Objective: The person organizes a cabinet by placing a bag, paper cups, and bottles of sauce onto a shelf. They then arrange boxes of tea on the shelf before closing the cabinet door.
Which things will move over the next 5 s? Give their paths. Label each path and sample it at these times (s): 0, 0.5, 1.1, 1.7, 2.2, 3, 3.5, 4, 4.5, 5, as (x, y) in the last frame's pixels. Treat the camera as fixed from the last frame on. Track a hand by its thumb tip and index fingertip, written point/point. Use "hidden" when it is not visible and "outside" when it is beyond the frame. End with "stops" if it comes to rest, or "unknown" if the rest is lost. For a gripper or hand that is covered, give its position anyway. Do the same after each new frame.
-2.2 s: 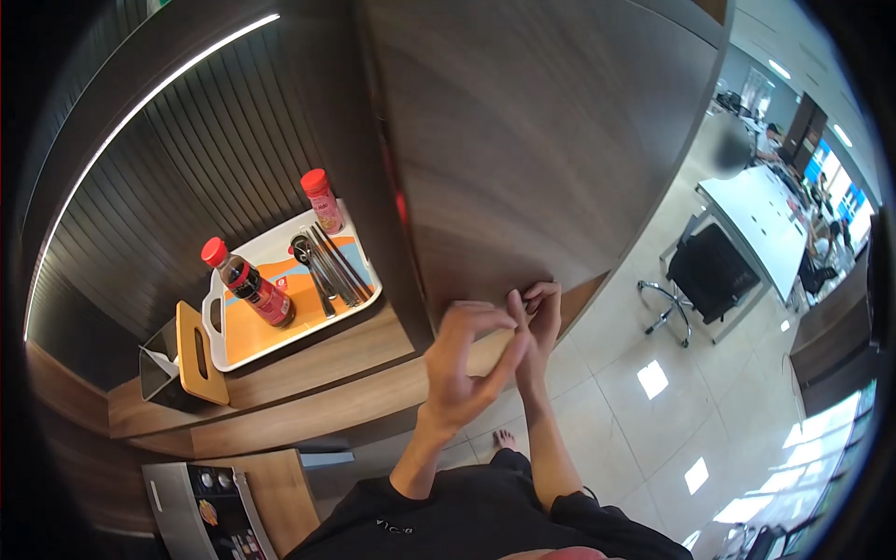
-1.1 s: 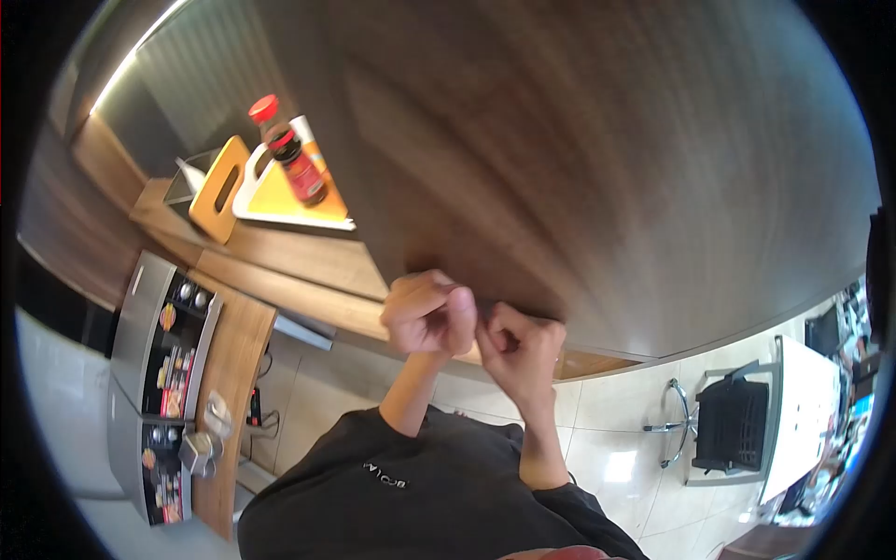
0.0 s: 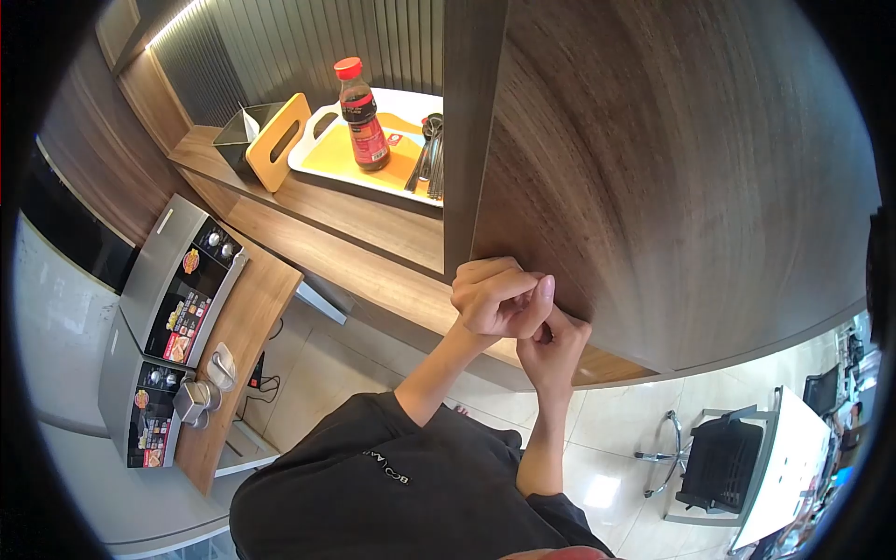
dark wooden cabinet door: (658, 175) (651, 183) (668, 155) (684, 145) (687, 165) (552, 439) stops
black office chair with armrests: hidden hidden hidden hidden hidden hidden hidden (395, 541) (377, 512) (367, 519)
left hand: (546, 272)/(530, 277) (531, 270)/(507, 274) (523, 267)/(504, 269) (555, 259)/(538, 267) (554, 272)/(534, 283) (479, 355)/(471, 357) (346, 441)/(344, 442) (354, 396)/(355, 395) (310, 459)/(306, 469) (316, 468)/(308, 460)
right hand: (525, 314)/(536, 331) (518, 318)/(535, 337) (519, 312)/(534, 331) (588, 310)/(602, 351) (579, 323)/(584, 345) (548, 388)/(550, 396) (485, 525)/(486, 520) outside/(429, 559) (436, 552)/(454, 552) (440, 548)/(460, 547)

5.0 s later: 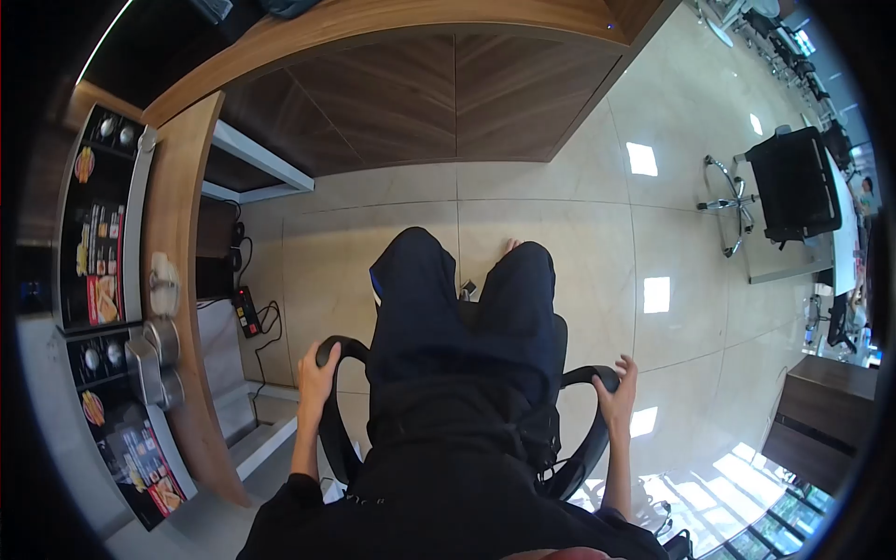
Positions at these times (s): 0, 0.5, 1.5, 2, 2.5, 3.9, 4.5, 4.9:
left hand: (341, 348)/(326, 347) (361, 324)/(346, 309) (515, 364)/(507, 342) (506, 356)/(501, 341) stops
right hand: (598, 376)/(623, 356) (576, 343)/(585, 326) (590, 365)/(598, 352) stops

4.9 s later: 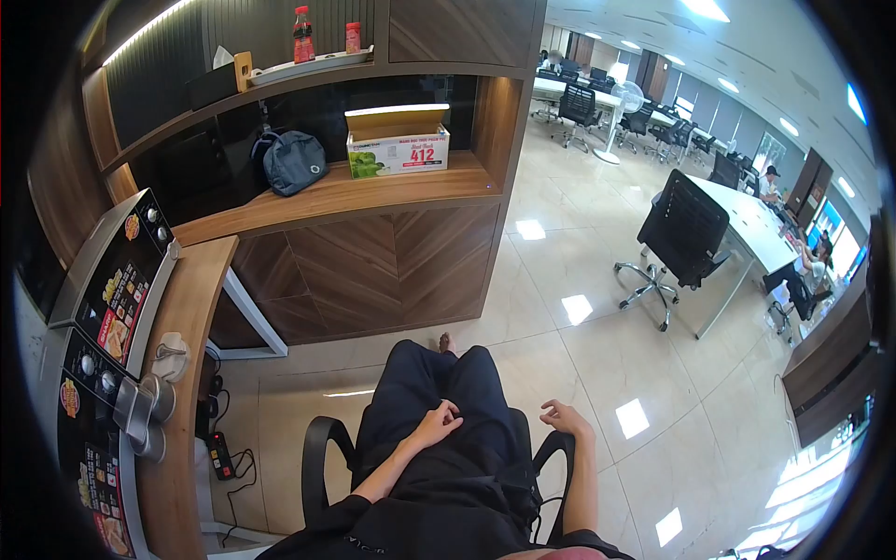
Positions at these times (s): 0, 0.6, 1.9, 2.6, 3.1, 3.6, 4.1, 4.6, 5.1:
left hand: (462, 420)/(455, 412) (462, 420)/(455, 412) (504, 399)/(501, 389) (313, 541)/outside (473, 538)/(382, 531) (378, 541)/outside (364, 541)/(406, 545) (381, 532)/(447, 536) (382, 494)/(464, 518)

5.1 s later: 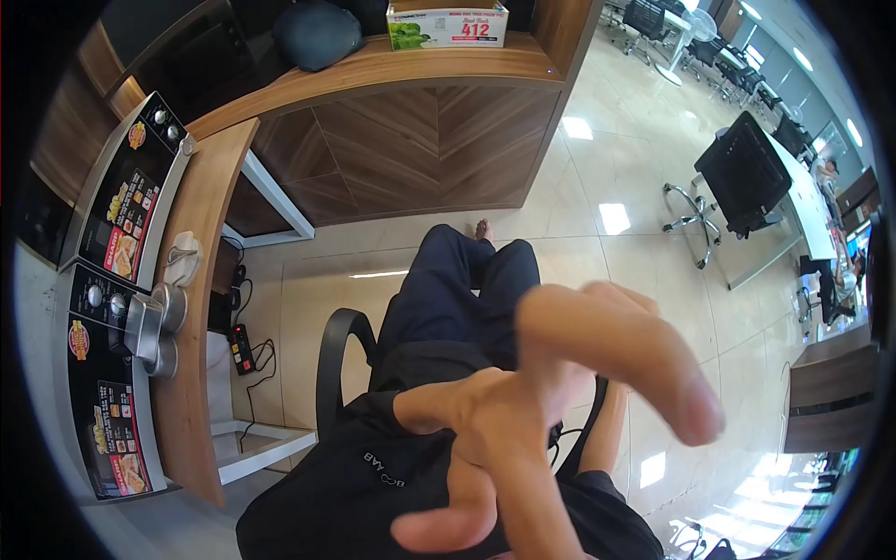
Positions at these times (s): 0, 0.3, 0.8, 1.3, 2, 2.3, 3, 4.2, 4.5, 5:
left hand: (423, 540)/outside (393, 543)/outside (488, 423)/(553, 366) (551, 195)/(586, 163) (496, 298)/(501, 303) (485, 291)/(490, 297) (483, 290)/(485, 294) (473, 293)/(476, 293) (439, 291)/(440, 289) (401, 310)/(397, 309)
right hand: (577, 333)/(582, 321) (577, 333)/(582, 323) (578, 333)/(582, 322) (578, 333)/(582, 322) (578, 332)/(583, 322) (578, 332)/(583, 322) (578, 332)/(583, 322) (571, 324)/(574, 313) (546, 301)/(547, 289) (496, 278)/(494, 267)

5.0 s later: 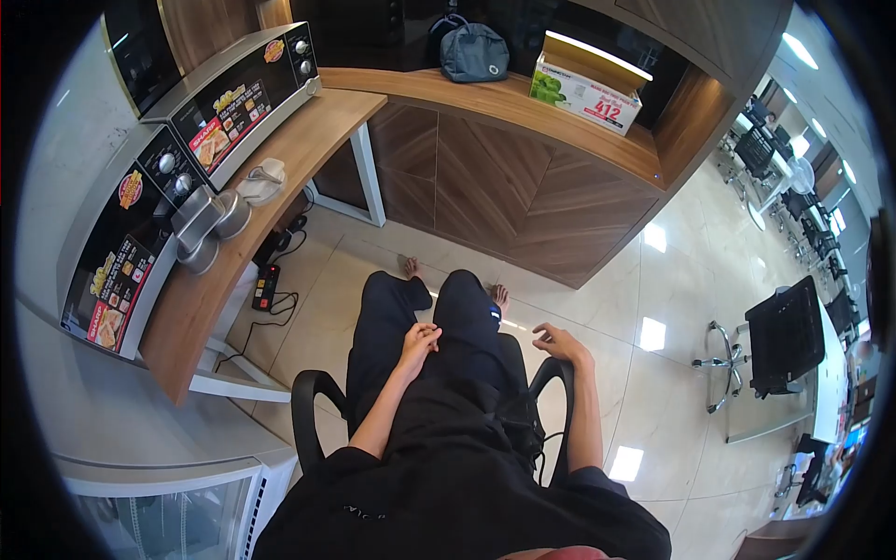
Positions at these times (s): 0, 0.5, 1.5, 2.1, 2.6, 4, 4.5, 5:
left hand: (439, 329)/(435, 327) (452, 329)/(448, 326) (499, 340)/(497, 335) (459, 286)/(457, 287) (465, 284)/(462, 286) (459, 286)/(457, 287) (462, 285)/(459, 288) (461, 312)/(451, 257)
right hand: (533, 342)/(536, 331) (544, 354)/(548, 343) (571, 391)/(576, 380) (317, 460)/(268, 432) (395, 490)/(328, 506) (705, 535)/(701, 533) (690, 441)/(697, 430) (511, 323)/(530, 295)

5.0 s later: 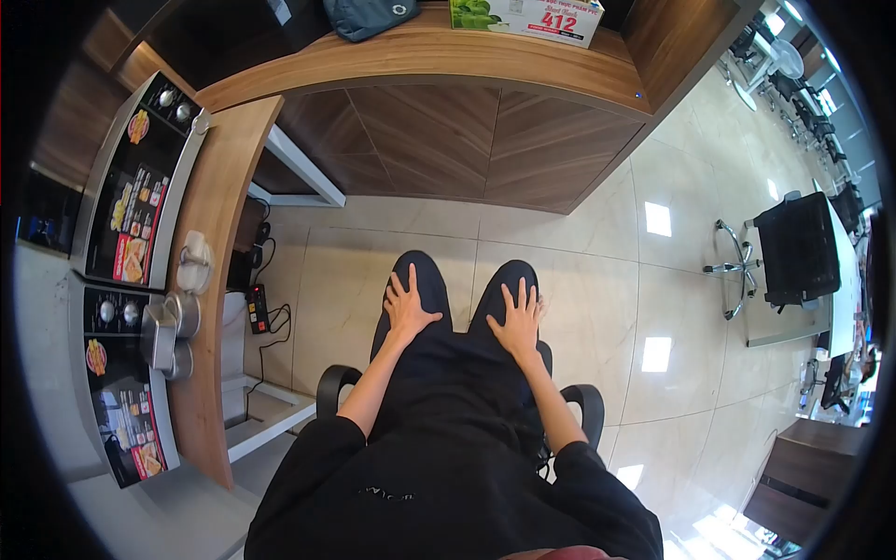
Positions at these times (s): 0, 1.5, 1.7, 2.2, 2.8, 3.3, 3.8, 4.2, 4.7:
left hand: (438, 316)/(409, 262) (432, 300)/(405, 271) (437, 290)/(410, 265) (461, 251)/(438, 224) (486, 239)/(467, 211) (463, 243)/(439, 217) (452, 238)/(426, 215) (446, 232)/(419, 213) (458, 234)/(433, 213)
right hand: (492, 318)/(507, 284) (517, 301)/(543, 293) (517, 297)/(543, 289) (562, 281)/(555, 287) (578, 300)/(572, 308) (568, 302)/(566, 314) (556, 288)/(560, 300) (556, 285)/(560, 296) (564, 292)/(567, 302)

